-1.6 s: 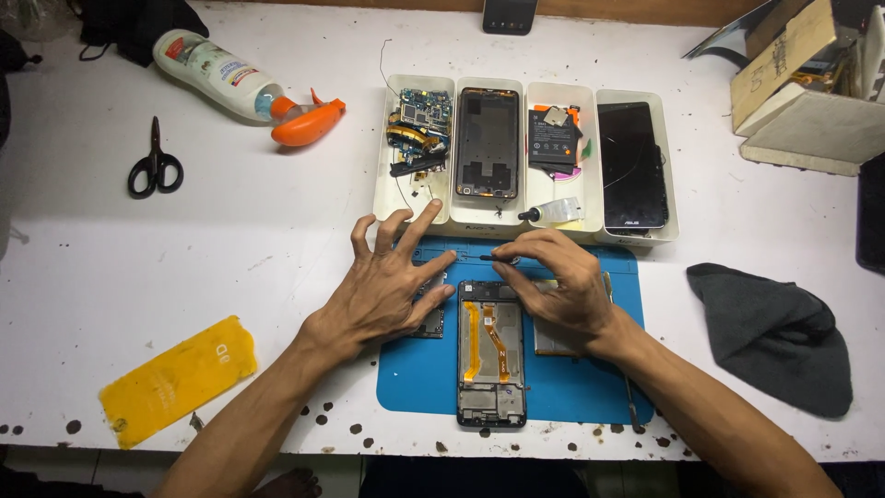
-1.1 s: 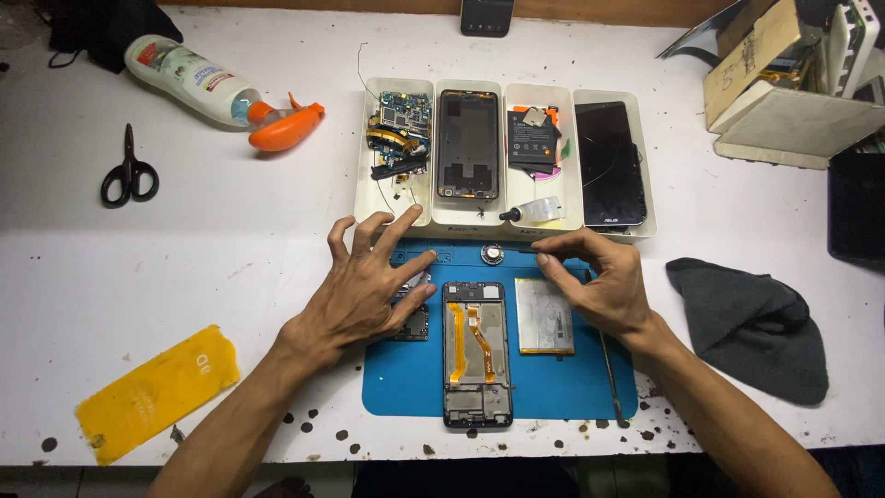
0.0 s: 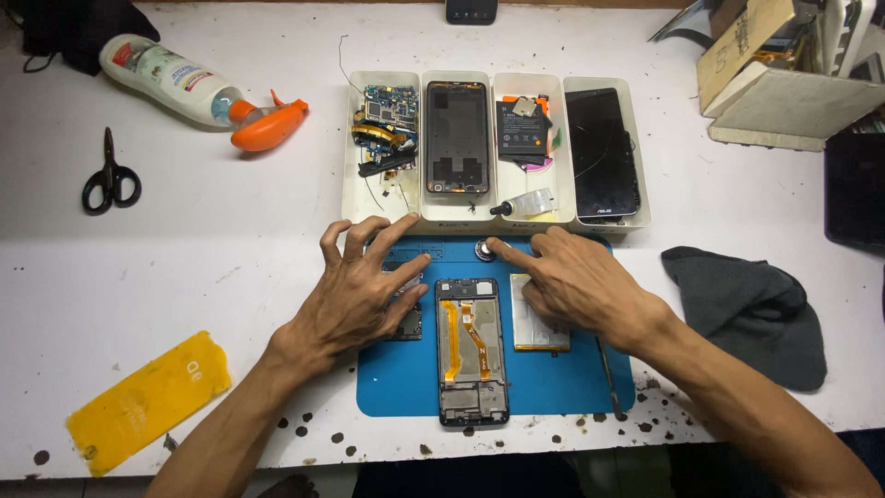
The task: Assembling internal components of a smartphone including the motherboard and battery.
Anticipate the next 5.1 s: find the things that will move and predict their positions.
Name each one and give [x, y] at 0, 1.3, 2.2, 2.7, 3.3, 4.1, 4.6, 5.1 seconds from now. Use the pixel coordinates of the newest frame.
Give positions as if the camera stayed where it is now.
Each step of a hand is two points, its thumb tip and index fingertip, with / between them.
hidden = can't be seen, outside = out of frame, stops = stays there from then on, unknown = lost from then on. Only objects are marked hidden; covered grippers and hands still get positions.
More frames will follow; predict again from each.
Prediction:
left hand: [421, 282]/[425, 260] [428, 317]/[441, 308] [441, 323]/[432, 322] [424, 311]/[443, 299] stops
right hand: [534, 277]/[497, 242] [488, 247]/[480, 249] [488, 247]/[480, 248] [486, 249]/[480, 249] [484, 249]/[479, 251] [474, 273]/[463, 258] stops

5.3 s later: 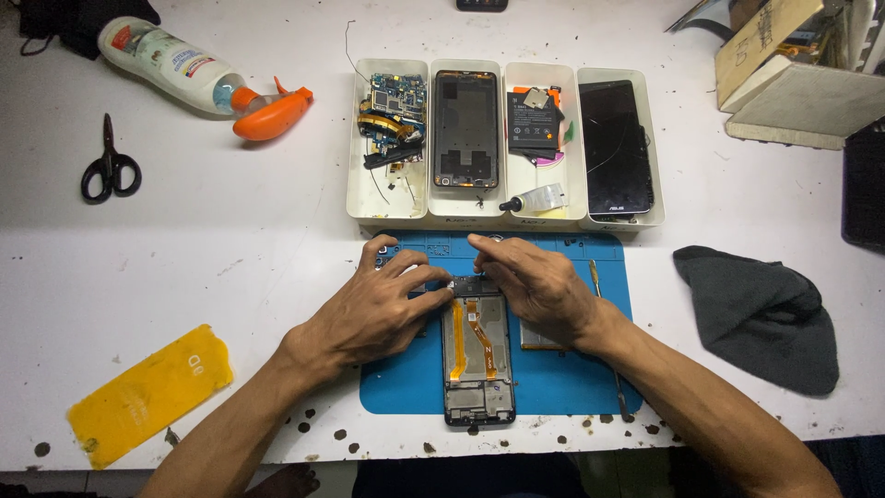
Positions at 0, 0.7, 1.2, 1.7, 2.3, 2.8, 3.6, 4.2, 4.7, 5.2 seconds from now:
right hand: [490, 266]/[469, 242] [489, 266]/[480, 237] [492, 267]/[480, 247] [491, 273]/[478, 254] [492, 272]/[479, 255] [489, 276]/[480, 256] [493, 269]/[478, 257] [491, 273]/[478, 263] [488, 277]/[478, 253] [489, 275]/[477, 253]

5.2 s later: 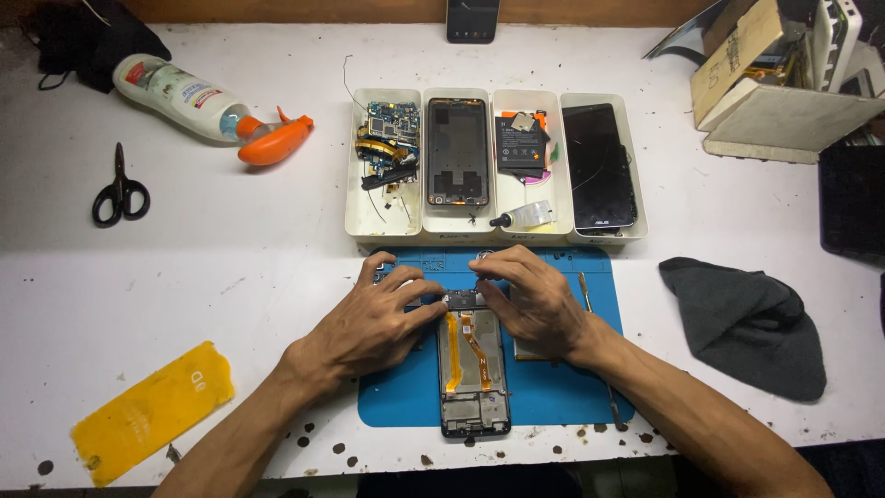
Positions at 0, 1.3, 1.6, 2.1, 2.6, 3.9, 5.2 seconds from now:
left hand: [422, 321]/[441, 310] [415, 304]/[428, 296] [409, 293]/[423, 284] [446, 391]/[453, 353] [477, 398]/[475, 366] [473, 404]/[470, 370] [472, 403]/[468, 369]
right hand: [480, 287]/[468, 267] [483, 284]/[472, 268] [483, 286]/[471, 268] [483, 290]/[479, 270] [483, 287]/[478, 270] [471, 281]/[473, 272] [474, 294]/[439, 262]

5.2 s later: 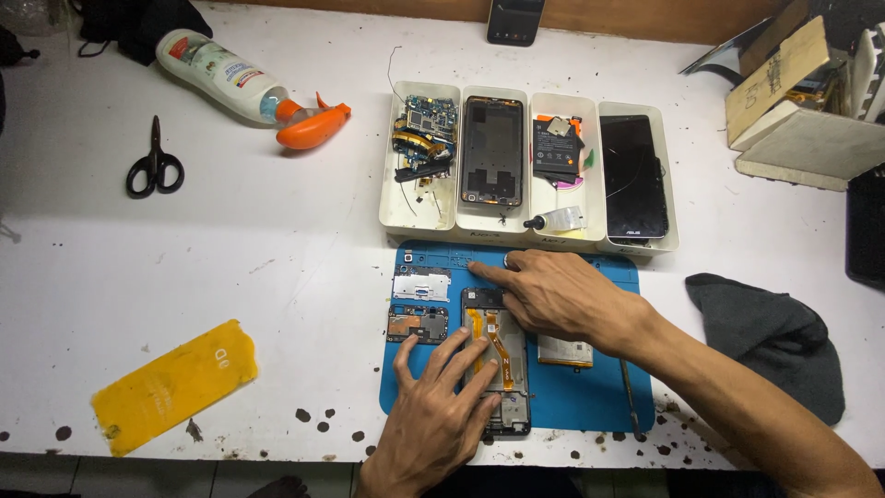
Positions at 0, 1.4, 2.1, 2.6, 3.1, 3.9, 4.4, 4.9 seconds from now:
small precision screwdriver: hidden hidden hidden [548, 260] [549, 271] [549, 289] [508, 273] [506, 273]
right hand: [505, 293]/[471, 259] [535, 286]/[521, 256] [542, 289]/[524, 253] [554, 283]/[541, 240] [537, 286]/[520, 253] [544, 301]/[538, 289] [511, 266]/[506, 260] [511, 266]/[503, 268]

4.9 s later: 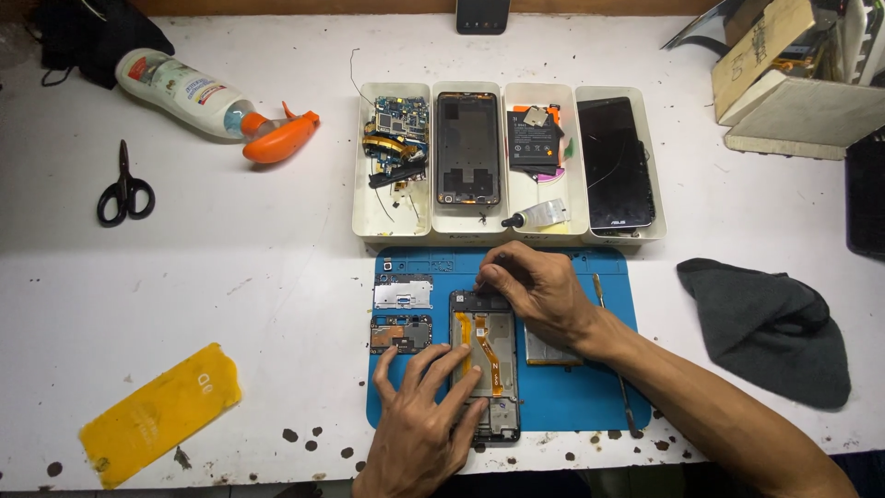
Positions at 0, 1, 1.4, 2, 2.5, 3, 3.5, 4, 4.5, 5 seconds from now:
right hand: [486, 272]/[480, 273] [475, 293]/[468, 261] [476, 291]/[469, 273] [480, 288]/[476, 264] [480, 289]/[474, 271] [477, 288]/[474, 276] [481, 289]/[471, 275] [479, 287]/[467, 269] [476, 291]/[474, 275] [484, 287]/[469, 272]

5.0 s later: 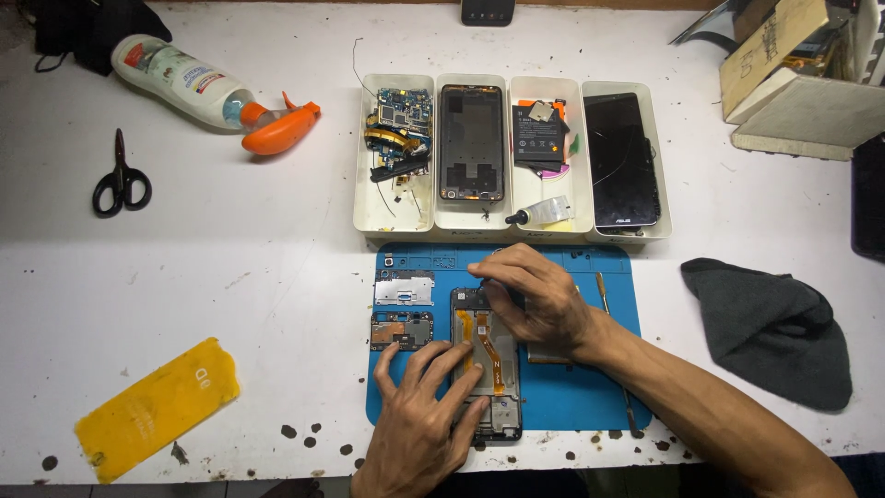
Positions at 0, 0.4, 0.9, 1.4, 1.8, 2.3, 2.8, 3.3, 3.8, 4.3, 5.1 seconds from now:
right hand: [487, 285]/[472, 270] [482, 290]/[474, 269] [484, 290]/[474, 271] [484, 291]/[475, 270] [480, 294]/[474, 270] [482, 289]/[474, 264] [479, 294]/[473, 274] [485, 289]/[474, 269] [483, 290]/[474, 267] [482, 287]/[473, 266] [491, 282]/[478, 253]

